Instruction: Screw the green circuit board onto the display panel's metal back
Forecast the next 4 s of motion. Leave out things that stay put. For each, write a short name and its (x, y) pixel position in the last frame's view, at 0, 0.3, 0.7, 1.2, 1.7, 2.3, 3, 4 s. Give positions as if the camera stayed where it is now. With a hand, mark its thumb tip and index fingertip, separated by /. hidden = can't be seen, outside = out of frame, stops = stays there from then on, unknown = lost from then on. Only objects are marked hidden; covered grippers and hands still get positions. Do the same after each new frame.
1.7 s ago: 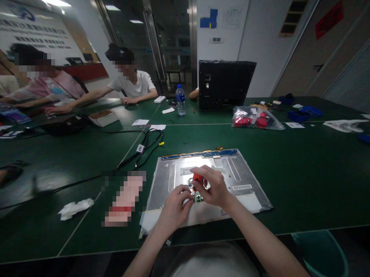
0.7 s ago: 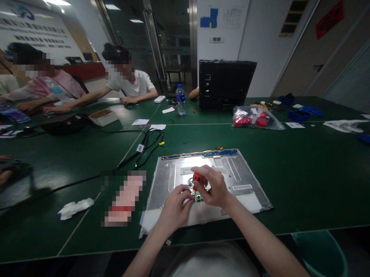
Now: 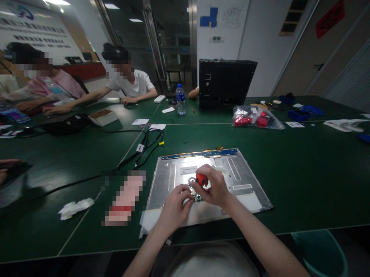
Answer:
right hand: (193, 184)/(195, 177) (193, 183)/(195, 174) (194, 183)/(193, 172) (195, 180)/(194, 173) (194, 178)/(199, 176) (184, 181)/(197, 181) (193, 186)/(194, 179) (194, 188)/(191, 180)

